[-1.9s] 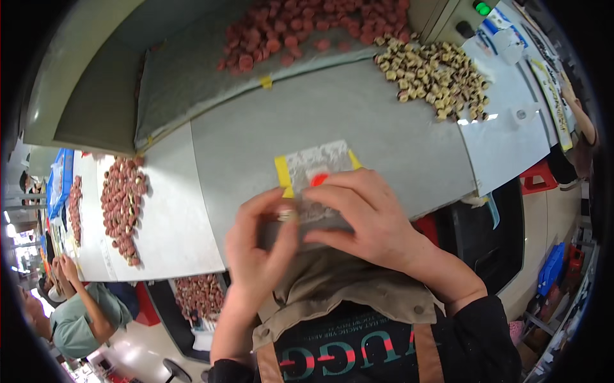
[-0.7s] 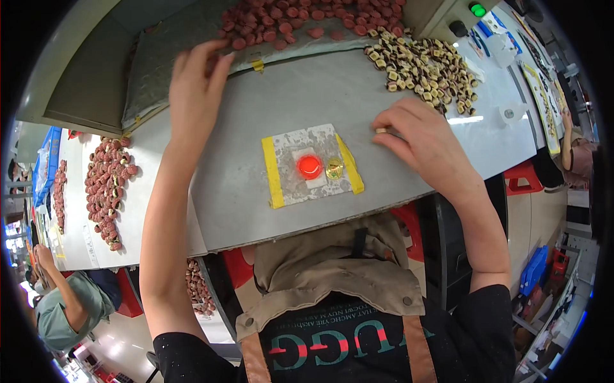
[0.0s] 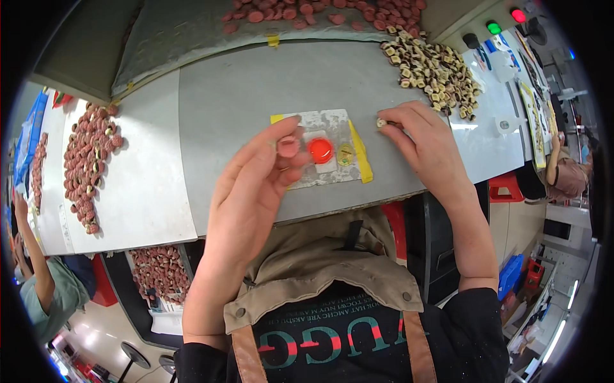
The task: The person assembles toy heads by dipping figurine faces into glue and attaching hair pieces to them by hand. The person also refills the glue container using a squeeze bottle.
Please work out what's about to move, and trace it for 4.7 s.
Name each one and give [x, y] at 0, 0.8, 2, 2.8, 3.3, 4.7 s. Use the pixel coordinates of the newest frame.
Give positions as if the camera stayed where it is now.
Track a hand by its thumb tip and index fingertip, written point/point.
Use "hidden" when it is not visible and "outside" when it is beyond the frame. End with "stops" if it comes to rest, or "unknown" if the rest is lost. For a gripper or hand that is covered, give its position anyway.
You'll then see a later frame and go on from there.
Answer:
pink hair piece: [288, 146] [279, 156] [292, 161] [326, 191] hidden hidden
cream and brown figurine face: [381, 124] [314, 152] [301, 164] [334, 194] hidden hidden
left hand: [270, 146]/[286, 120] [261, 162]/[276, 134] [285, 165]/[292, 146] [330, 203]/[321, 148] [128, 133]/[124, 115] [260, 170]/[277, 142]
right hand: [389, 130]/[386, 113] [333, 154]/[319, 144] [308, 174]/[302, 151] [317, 193]/[334, 183] [416, 80]/[420, 69] [379, 141]/[376, 126]

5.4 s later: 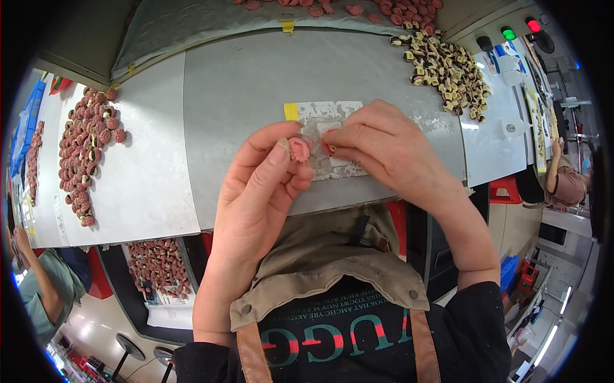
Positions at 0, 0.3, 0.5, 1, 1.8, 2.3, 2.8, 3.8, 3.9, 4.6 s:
pink hair piece: [298, 149] [303, 146] [306, 146] [319, 149] [345, 172] [347, 178] [340, 183] hidden hidden hidden
cream and brown figurine face: [332, 148] [340, 144] [342, 141] [327, 155] [353, 175] [354, 181] [350, 186] hidden hidden hidden
cream and brown figurine face: hidden hidden hidden hidden hidden hidden hidden [432, 75] [431, 76] [414, 112]
left hand: [274, 154]/[291, 124] [281, 150]/[296, 122] [288, 150]/[300, 121] [306, 159]/[314, 137] [356, 189]/[331, 134] [354, 192]/[335, 141] [349, 193]/[327, 138] [148, 72]/[150, 51] [170, 56]/[173, 34] [271, 74]/[278, 63]
right hand: [345, 151]/[335, 136] [351, 149]/[340, 135] [354, 148]/[346, 134] [333, 163]/[330, 141] [332, 175]/[349, 158] [332, 182]/[353, 169] [321, 189]/[346, 171] [442, 89]/[443, 76] [438, 88]/[440, 76] [420, 124]/[422, 100]

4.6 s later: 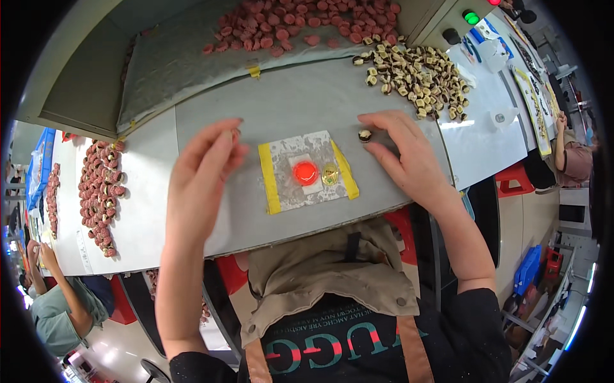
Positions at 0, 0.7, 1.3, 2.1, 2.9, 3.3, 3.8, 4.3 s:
pink hair piece: [234, 137] [258, 186] [252, 188] [261, 190] [279, 195] [314, 210] [319, 206] hidden
cream and brown figurine face: [365, 135] [305, 180] [287, 182] [296, 174] [288, 198] [322, 213] [326, 208] hidden
left hand: [225, 137]/[233, 123] [240, 191]/[252, 165] [237, 197]/[246, 166] [245, 195]/[259, 172] [272, 197]/[279, 177] [317, 221]/[296, 168] [330, 217]/[311, 171] [145, 170]/[138, 155]
right hand: [374, 145]/[370, 122] [317, 181]/[311, 167] [301, 187]/[292, 175] [306, 183]/[294, 171] [296, 199]/[288, 190] [301, 221]/[301, 201] [308, 210]/[320, 197] [393, 124]/[394, 107]

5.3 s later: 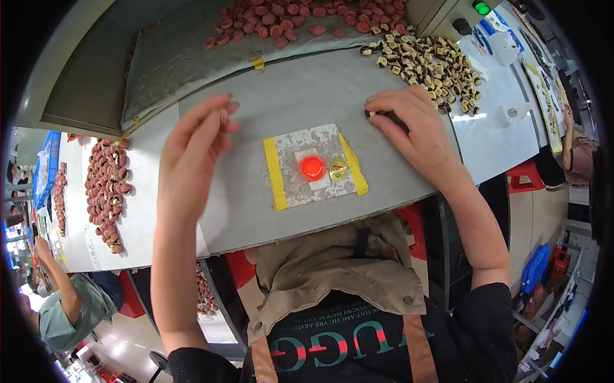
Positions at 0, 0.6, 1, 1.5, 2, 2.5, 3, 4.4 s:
pink hair piece: [224, 115] [251, 183] [249, 189] [246, 192] [248, 196] [258, 199] [259, 197] hidden
cream and brown figurine face: [370, 113] [354, 121] [299, 179] [292, 182] [291, 179] [267, 200] [266, 198] hidden
left hand: [215, 116]/[220, 97] [229, 187]/[250, 161] [233, 192]/[243, 168] [232, 201]/[242, 172] [232, 202]/[243, 175] [241, 201]/[261, 182] [248, 208]/[252, 186] [185, 172]/[177, 158]
right hand: [378, 122]/[375, 110] [364, 126]/[359, 115] [309, 182]/[305, 168] [306, 184]/[290, 174] [301, 182]/[298, 173] [270, 207]/[266, 191] [267, 207]/[265, 192] [287, 218]/[281, 196]

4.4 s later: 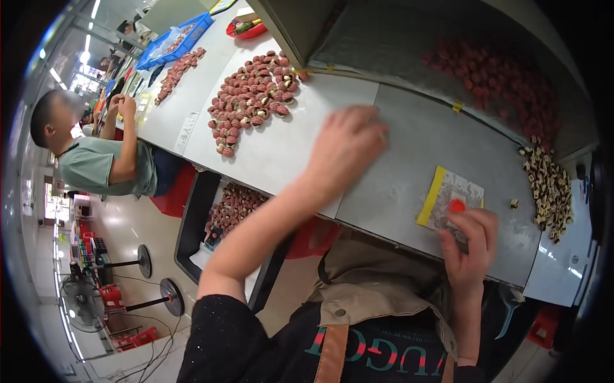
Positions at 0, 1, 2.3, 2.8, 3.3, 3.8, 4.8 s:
left hand: [379, 141]/[380, 126] [505, 277]/[517, 252] [510, 279]/[512, 276] [509, 282]/[511, 275] [511, 280]/[510, 276] [513, 260]/[518, 254] [525, 257]/[532, 256]
right hand: [441, 234]/[455, 216] [577, 218]/[571, 182] unknown

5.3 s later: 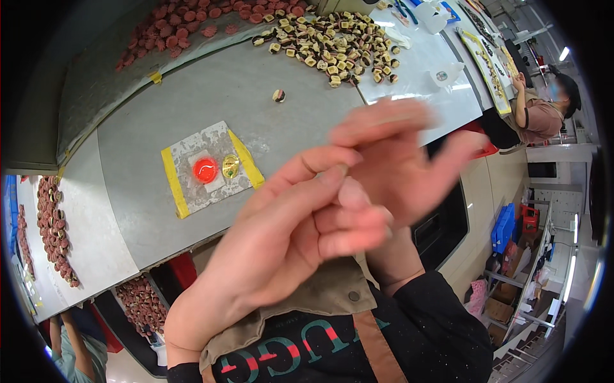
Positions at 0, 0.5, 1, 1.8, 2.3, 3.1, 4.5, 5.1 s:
translucent glue squeeze bottle: [445, 75] [445, 75] [445, 75] [456, 77] [446, 72] [227, 167] [463, 82] [459, 66]
left hand: [324, 174]/[350, 157] [356, 192]/[377, 173] [375, 193]/[393, 182] [104, 134]/[111, 117] [125, 108]/[130, 98] [115, 114]/[118, 113] [262, 351]/[255, 346] [130, 83]/[135, 75]
right hand: [465, 138]/[418, 111] [437, 98]/[417, 78] [425, 97]/[400, 81] [445, 77]/[452, 76] [447, 74]/[442, 65] [262, 185]/[258, 150] [450, 78]/[456, 77] [286, 113]/[279, 95]

